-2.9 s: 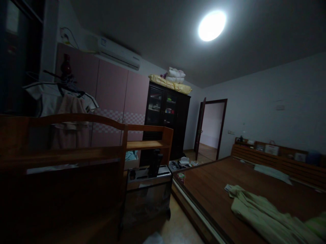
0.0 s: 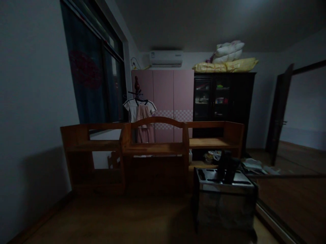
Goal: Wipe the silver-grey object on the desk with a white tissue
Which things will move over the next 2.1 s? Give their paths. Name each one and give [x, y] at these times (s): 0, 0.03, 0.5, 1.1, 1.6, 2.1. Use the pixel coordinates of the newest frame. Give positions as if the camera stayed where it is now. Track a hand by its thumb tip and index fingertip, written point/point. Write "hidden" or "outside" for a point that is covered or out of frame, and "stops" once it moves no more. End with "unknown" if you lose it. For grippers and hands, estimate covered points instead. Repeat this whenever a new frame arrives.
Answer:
dark metal knife rack: [224, 202] [224, 202] [224, 202] [215, 200] [136, 200] [92, 202]

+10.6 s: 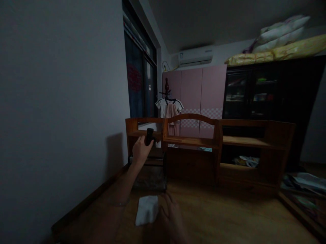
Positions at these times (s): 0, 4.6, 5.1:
silver-grey cleaver with black handle: [148, 144] hidden [219, 227]
white tissue: [147, 209] [217, 193] [219, 193]
left hand: [152, 140]/[148, 141] [219, 206]/[223, 195] [225, 212]/[230, 198]

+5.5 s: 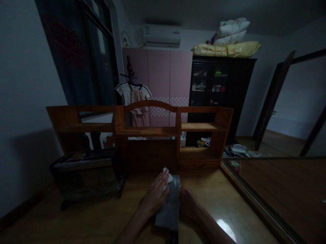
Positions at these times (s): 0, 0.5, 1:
white tissue: [168, 178] [174, 184] [168, 180]
left hand: [169, 187]/[171, 173] [178, 201]/[185, 188] [170, 191]/[177, 180]
right hand: [178, 190]/[173, 188] [184, 180]/[175, 183] [185, 179]/[174, 179]

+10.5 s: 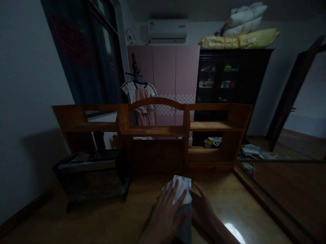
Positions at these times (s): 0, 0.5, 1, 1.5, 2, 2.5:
silver-grey cleaver with black handle: [183, 213] [182, 206] [181, 200] [183, 210] [181, 198] [183, 209]
white tissue: [179, 191] [187, 205] [188, 208] [180, 189] [192, 213] [179, 193]
left hand: [184, 215]/[185, 192] [196, 240]/[204, 221] [190, 224]/[199, 215] [178, 207]/[181, 189] [191, 231]/[200, 215] [180, 208]/[185, 194]

